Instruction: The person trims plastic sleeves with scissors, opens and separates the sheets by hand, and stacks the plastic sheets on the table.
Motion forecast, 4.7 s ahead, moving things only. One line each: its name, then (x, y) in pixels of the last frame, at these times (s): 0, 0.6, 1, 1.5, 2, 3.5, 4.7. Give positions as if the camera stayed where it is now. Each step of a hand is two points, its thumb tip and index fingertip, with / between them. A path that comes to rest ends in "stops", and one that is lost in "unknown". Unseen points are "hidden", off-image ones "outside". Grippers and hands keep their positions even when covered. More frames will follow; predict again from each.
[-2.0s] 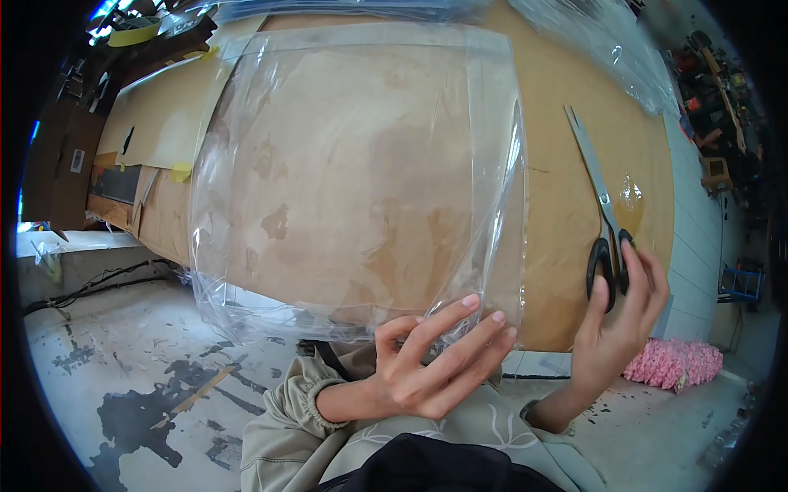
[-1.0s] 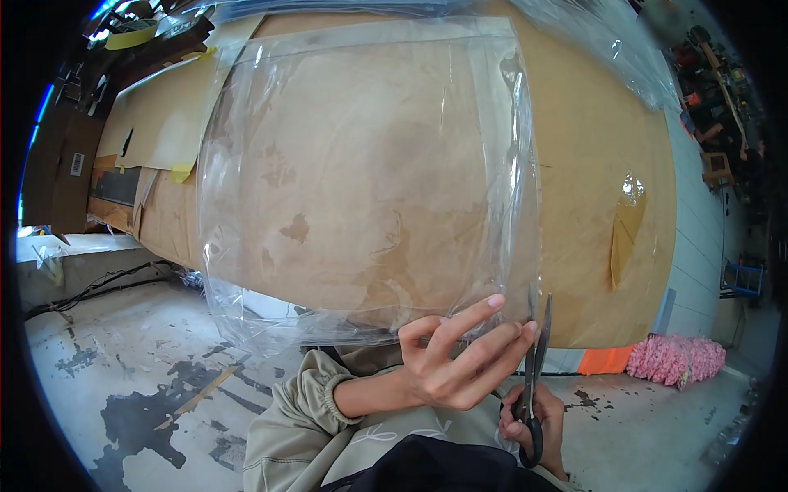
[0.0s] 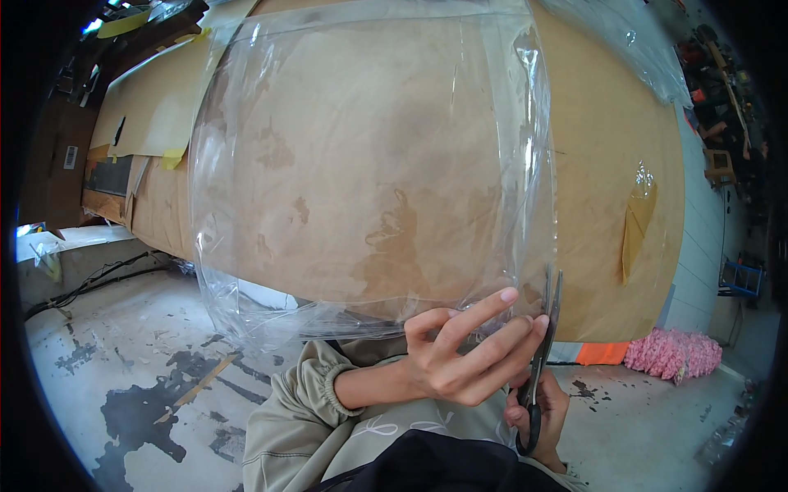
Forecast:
black-handled scissors: (542, 349) (544, 347) (546, 347) (547, 344) (545, 346) (545, 324) (550, 318)
left hand: (516, 332)/(542, 324) (520, 330)/(541, 325) (520, 330)/(541, 325) (520, 329)/(541, 324) (520, 328)/(540, 323) (517, 352)/(539, 330) (507, 375)/(529, 351)
right hand: (501, 410)/(513, 384) (496, 405)/(514, 387) (506, 403)/(519, 384) (505, 398)/(520, 382) (507, 397)/(523, 385) (501, 374)/(515, 358) (510, 370)/(520, 355)

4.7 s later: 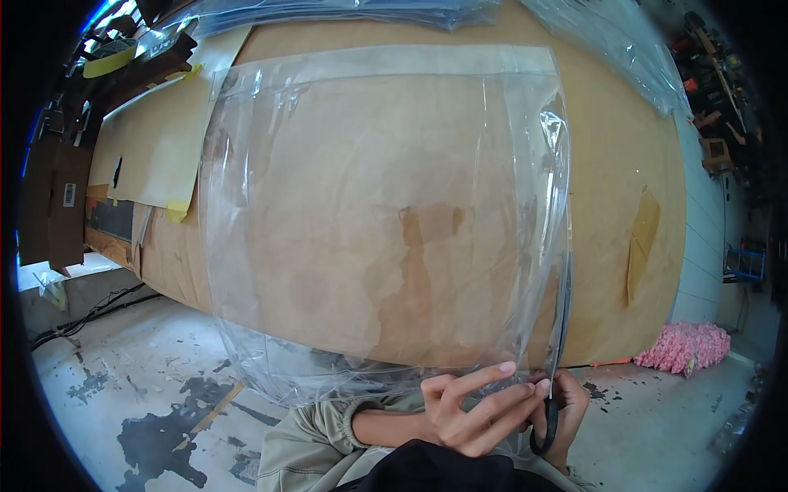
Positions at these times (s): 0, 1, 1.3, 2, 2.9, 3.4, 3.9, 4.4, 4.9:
black-handled scissors: (558, 344) (558, 351) (624, 337) (645, 182) (645, 182) (647, 185) (656, 216) (593, 350) (561, 359)
clear plastic sleeve: (384, 224) (383, 232) (372, 239) (371, 227) (373, 228) (372, 242) (376, 248) (394, 258) (392, 280)
left hand: (518, 402)/(538, 382) (511, 402)/(542, 384) (494, 377)/(516, 356) (493, 370)/(513, 354) (484, 381)/(507, 364) (497, 431)/(559, 429) (487, 375)/(520, 353) (508, 407)/(527, 399) (497, 425)/(517, 415)
right hand: (521, 394)/(529, 379) (525, 390)/(538, 382) (587, 388)/(610, 355) (667, 249)/(680, 202) (616, 41)/(618, 46) (668, 229)/(666, 178) (659, 269)/(665, 215) (558, 425)/(560, 388) (525, 408)/(538, 382)

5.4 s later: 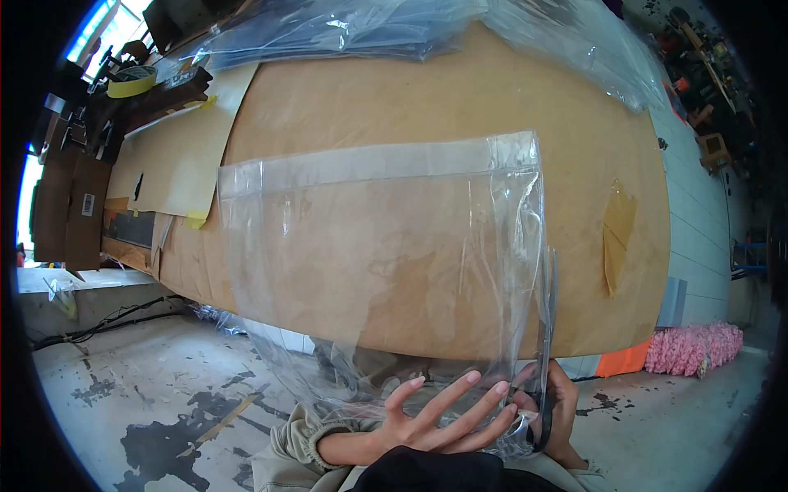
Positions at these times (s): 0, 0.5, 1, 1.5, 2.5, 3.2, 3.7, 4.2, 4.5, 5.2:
black-handled scissors: (547, 347) (546, 347) (547, 348) (547, 359) (550, 342) (628, 301) (658, 191) (690, 155) (634, 155) (693, 223)
clear plastic sleeve: (384, 288) (382, 287) (381, 286) (379, 285) (380, 303) (384, 288) (390, 259) (379, 269) (370, 239) (401, 245)
left hand: (492, 418)/(509, 405) (490, 417)/(507, 404) (490, 419)/(507, 406) (488, 419)/(505, 406) (476, 442)/(502, 428) (469, 427)/(494, 414) (457, 421)/(483, 392) (448, 422)/(469, 393) (487, 389)/(514, 353) (544, 367)/(608, 339)
right hand: (509, 396)/(524, 377) (515, 389)/(526, 377) (517, 390)/(527, 380) (513, 400)/(529, 382) (519, 380)/(527, 373) (619, 350)/(639, 310) (687, 224)/(673, 191) (686, 188)/(690, 159) (655, 196)/(649, 165) (682, 252)/(700, 226)

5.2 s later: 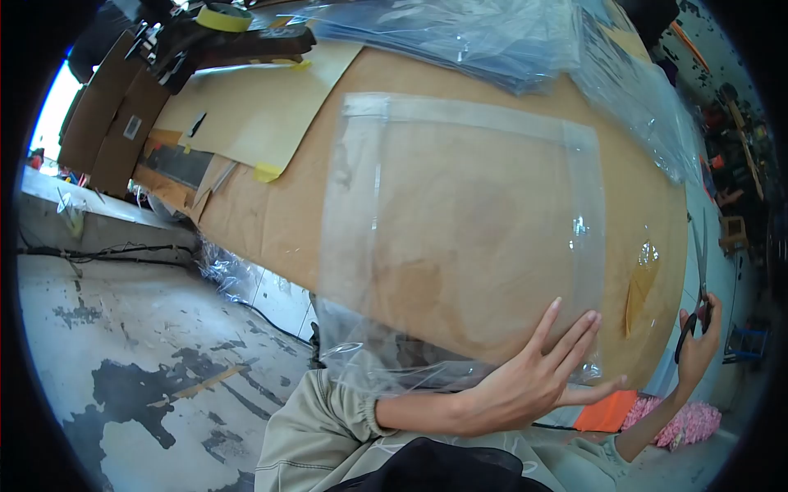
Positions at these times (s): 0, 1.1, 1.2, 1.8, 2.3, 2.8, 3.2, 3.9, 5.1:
black-handled scissors: (702, 290) (582, 324) (589, 330) (604, 389) (537, 408) (549, 397) stops
clear plastic sleeve: (462, 252) (442, 279) (383, 277) (372, 235) (419, 253) (427, 253) stops
left hand: (561, 388)/(622, 368) (330, 384)/(350, 324) (247, 396)/(244, 332) (466, 390)/(482, 332) (514, 388)/(524, 362) (525, 376)/(539, 360) (523, 377)/(538, 362) (518, 369)/(538, 361) (518, 366)/(534, 363)
right hand: (688, 315)/(708, 294) (562, 367)/(592, 330) (556, 371)/(593, 332) (559, 441)/(573, 387) (511, 462)/(514, 430) (514, 456)/(525, 423) (504, 453)/(521, 422) (509, 449)/(523, 424) (510, 445)/(526, 426)

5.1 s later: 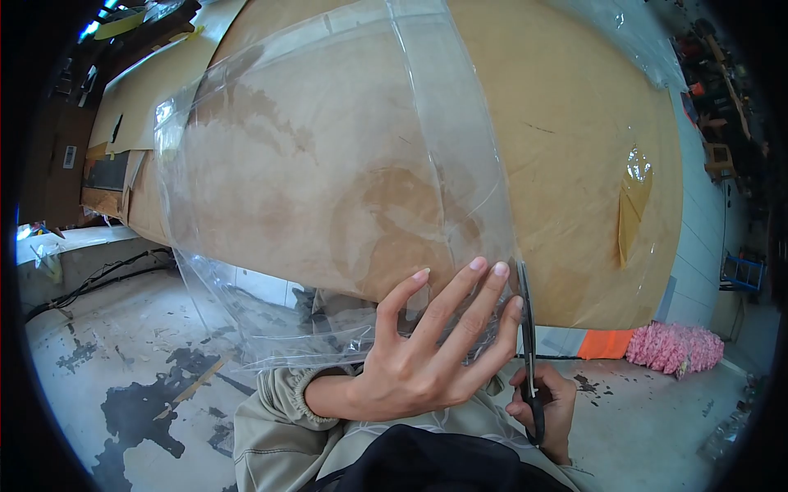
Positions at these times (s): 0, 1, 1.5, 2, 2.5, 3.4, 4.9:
black-handled scissors: (529, 343) (530, 333) (531, 334) (535, 324) (536, 316) (642, 228) (641, 150)
clear plastic sleeve: (339, 191) (342, 188) (341, 190) (341, 193) (344, 196) (342, 200) (349, 211)
left hand: (484, 317)/(503, 313) (490, 343)/(512, 321) (489, 346)/(514, 322) (494, 348)/(519, 330) (494, 359)/(517, 340) (488, 358)/(510, 346) (463, 408)/(516, 346)
right hand: (494, 409)/(513, 382) (498, 383)/(511, 365) (498, 385)/(515, 367) (504, 380)/(515, 359) (503, 366)/(515, 349) (633, 304)/(661, 269) (639, 187)/(655, 153)

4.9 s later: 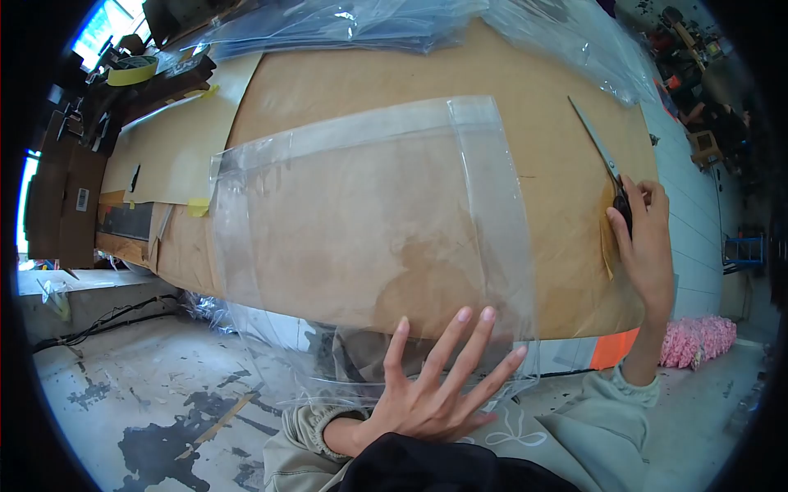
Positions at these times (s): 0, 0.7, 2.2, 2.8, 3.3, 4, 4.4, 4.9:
black-handled scissors: (614, 172) (625, 270) (562, 319) (570, 328) (573, 321) (574, 321) (612, 302) (613, 214)
clear plastic sleeve: (372, 258) (396, 251) hidden (399, 245) (408, 257) (408, 260) (403, 260) (371, 247)
left hand: (485, 416)/(524, 354) (543, 390)/(540, 303) unknown
right hand: (616, 205)/(628, 172) (616, 331)/(631, 279) (540, 364)/(552, 348) (547, 368)/(560, 352) (550, 363)/(561, 348) (550, 362)/(563, 346) (584, 344)/(601, 325) (604, 269)/(623, 237)

